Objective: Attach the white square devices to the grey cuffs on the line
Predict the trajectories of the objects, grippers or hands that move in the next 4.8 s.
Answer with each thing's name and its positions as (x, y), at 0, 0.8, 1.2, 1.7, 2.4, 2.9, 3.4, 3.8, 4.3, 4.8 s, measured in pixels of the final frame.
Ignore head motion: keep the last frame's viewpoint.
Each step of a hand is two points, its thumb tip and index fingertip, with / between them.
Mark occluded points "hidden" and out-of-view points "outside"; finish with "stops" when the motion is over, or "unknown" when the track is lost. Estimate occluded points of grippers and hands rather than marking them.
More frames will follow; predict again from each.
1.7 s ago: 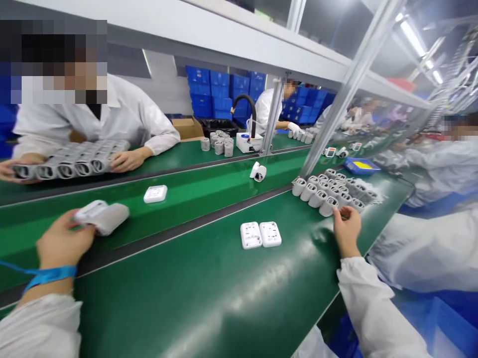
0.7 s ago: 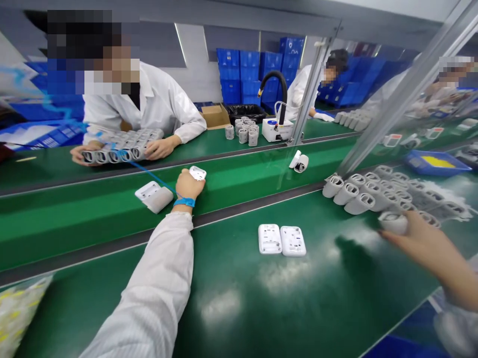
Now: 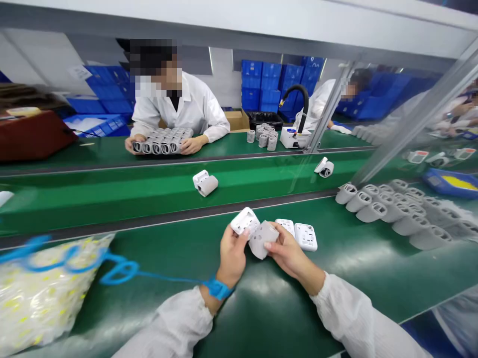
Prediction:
white square device: (244, 222) (250, 228) (259, 231) (256, 230) (264, 226) (265, 237) (252, 255) (252, 249) (252, 245) (253, 245)
grey cuff: (263, 240) (265, 240) (269, 240) (267, 244) (254, 243) (266, 260) (255, 276) (255, 270) (256, 266) (254, 266)
left hand: (247, 227)/(243, 219) (251, 243)/(250, 228) (260, 255)/(258, 225) (258, 248)/(259, 230) (259, 240)/(262, 226) (266, 257)/(261, 236) (246, 273)/(251, 259) (250, 269)/(252, 253) (251, 267)/(255, 246) (249, 263)/(252, 246)
right hand: (265, 245)/(265, 225) (269, 243)/(264, 227) (267, 239)/(267, 231) (262, 234)/(266, 235) (274, 242)/(270, 221) (275, 256)/(264, 227) (271, 270)/(258, 242) (266, 267)/(255, 238) (265, 262)/(255, 235) (265, 263)/(259, 235)

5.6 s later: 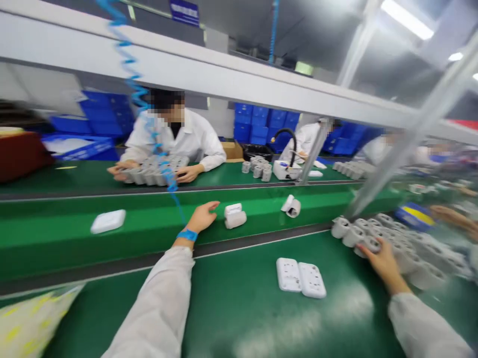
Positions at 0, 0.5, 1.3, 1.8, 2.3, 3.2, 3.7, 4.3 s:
white square device: (108, 221) (105, 216) (243, 293) (251, 284) (258, 282) (268, 288) (293, 288) (293, 307)
grey cuff: (368, 247) (347, 255) (270, 286) (267, 283) (270, 282) (275, 292) (268, 299) (288, 338)
left hand: (214, 214)/(219, 204) (136, 213)/(117, 213) (239, 261)/(236, 258) (253, 279)/(249, 257) (256, 283)/(255, 258) (260, 298)/(264, 267) (261, 289)/(259, 270) (271, 325)/(266, 293)

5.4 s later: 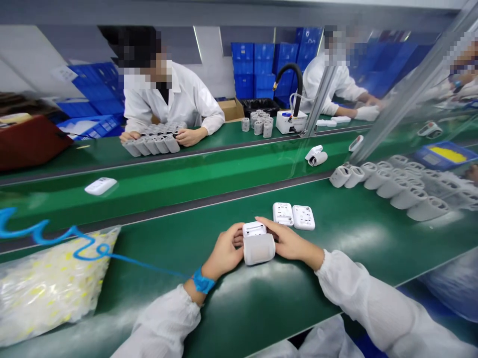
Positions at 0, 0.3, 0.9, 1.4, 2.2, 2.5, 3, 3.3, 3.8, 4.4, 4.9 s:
white square device: (254, 230) (267, 247) (299, 257) (280, 198) (263, 148) stops
grey cuff: (259, 249) (272, 267) (302, 285) (287, 210) (276, 152) stops
white square device: (282, 214) (282, 214) (282, 214) (282, 214) (284, 215) (279, 211) (269, 205) (267, 205) (254, 196) (253, 193) (250, 190)
grey cuff: hidden hidden hidden hidden (352, 185) (364, 189) (375, 205) (387, 213) (277, 201) stops
grey cuff: hidden hidden (344, 178) (344, 178) (344, 178) (356, 192) (361, 197) stops
right hand: (265, 242)/(254, 219) (266, 243)/(254, 218) (269, 241)/(260, 217) (368, 198)/(374, 193) (345, 192)/(352, 181) (362, 196)/(365, 184) (367, 212)/(376, 199) (386, 219)/(385, 207) (273, 206)/(278, 191) (281, 201)/(275, 192) (280, 202)/(276, 194)

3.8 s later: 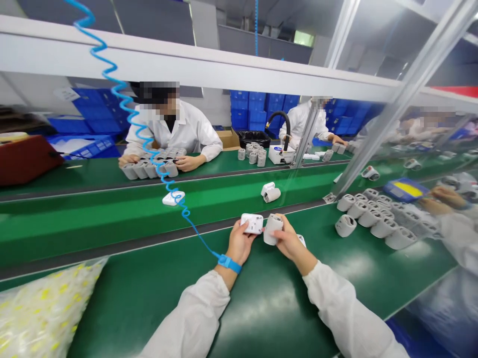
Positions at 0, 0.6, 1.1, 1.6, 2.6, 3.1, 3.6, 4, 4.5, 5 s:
white square device: (252, 224) (250, 222) (248, 219) (255, 224) (258, 229) (259, 230) (258, 232) (255, 227) (260, 235) (257, 256)
grey cuff: (273, 230) (272, 232) (273, 232) (269, 236) (267, 239) (269, 240) (267, 245) (255, 242) (258, 253) (262, 280)
left hand: (250, 220)/(246, 218) (250, 224)/(245, 219) (251, 221)/(247, 215) (260, 231)/(255, 219) (266, 245)/(261, 220) (268, 244)/(265, 222) (263, 246)/(265, 226) (261, 237)/(260, 224) (269, 246)/(264, 232) (263, 275)/(264, 251)
right hand: (270, 235)/(273, 220) (277, 230)/(271, 220) (276, 231)/(272, 222) (271, 237)/(269, 225) (269, 235)/(267, 228) (269, 231)/(274, 234) (265, 235)/(272, 239) (280, 226)/(277, 226) (278, 247)/(269, 227) (276, 267)/(261, 240)

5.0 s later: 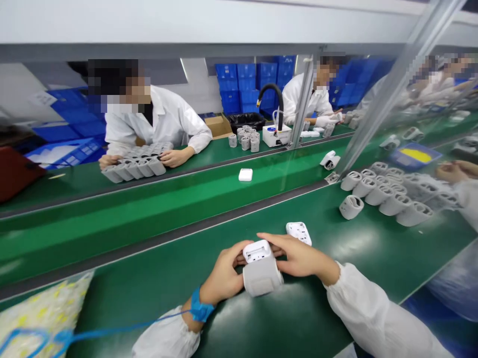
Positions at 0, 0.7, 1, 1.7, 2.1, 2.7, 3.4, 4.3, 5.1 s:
white square device: (256, 251) (246, 254) (248, 258) (249, 251) (221, 190) (276, 172) stops
grey cuff: (262, 275) (252, 275) (253, 281) (254, 271) (228, 199) (282, 178) stops
white square device: (246, 175) (246, 175) (246, 175) (246, 175) (246, 175) (273, 162) (247, 227) (222, 222) (227, 224)
grey cuff: (351, 207) (351, 207) (351, 207) (351, 207) (351, 207) (351, 207) (351, 207) (257, 224) (260, 227)
left hand: (260, 276)/(260, 249) (247, 273)/(252, 251) (249, 274)/(254, 249) (249, 266)/(253, 249) (220, 202)/(222, 189) (245, 213)/(249, 210) (259, 228)/(251, 217) (244, 224)/(239, 213) (251, 235)/(247, 215)
right hand: (274, 266)/(256, 237) (261, 266)/(247, 244) (261, 267)/(247, 243) (263, 260)/(247, 238) (283, 188)/(285, 180) (277, 164)/(286, 165) (336, 227)/(342, 223) (258, 224)/(257, 213) (255, 228)/(259, 218)

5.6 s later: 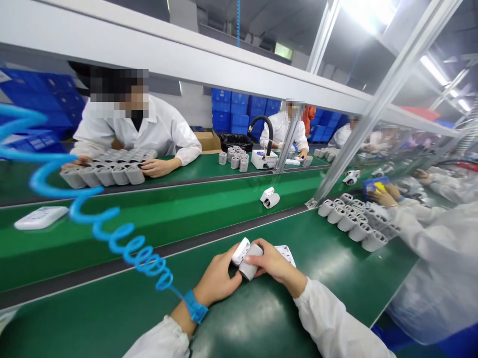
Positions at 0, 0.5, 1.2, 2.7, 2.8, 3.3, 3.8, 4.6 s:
white square device: (240, 251) (240, 249) (248, 248) (252, 260) (249, 265) (239, 267) (238, 267) (231, 210)
grey cuff: (252, 262) (249, 263) (248, 272) (253, 287) (251, 293) (243, 293) (242, 290) (234, 222)
left hand: (240, 269)/(251, 248) (240, 267)/(242, 247) (249, 275)/(242, 247) (251, 284)/(247, 262) (248, 290)/(246, 269) (233, 294)/(240, 277) (237, 286)/(243, 262) (227, 220)/(226, 208)
right hand: (243, 258)/(250, 248) (245, 251)/(244, 251) (259, 261)/(250, 241) (259, 278)/(245, 251) (259, 283)/(243, 255) (253, 289)/(240, 262) (250, 277)/(238, 255) (350, 245)/(357, 237)

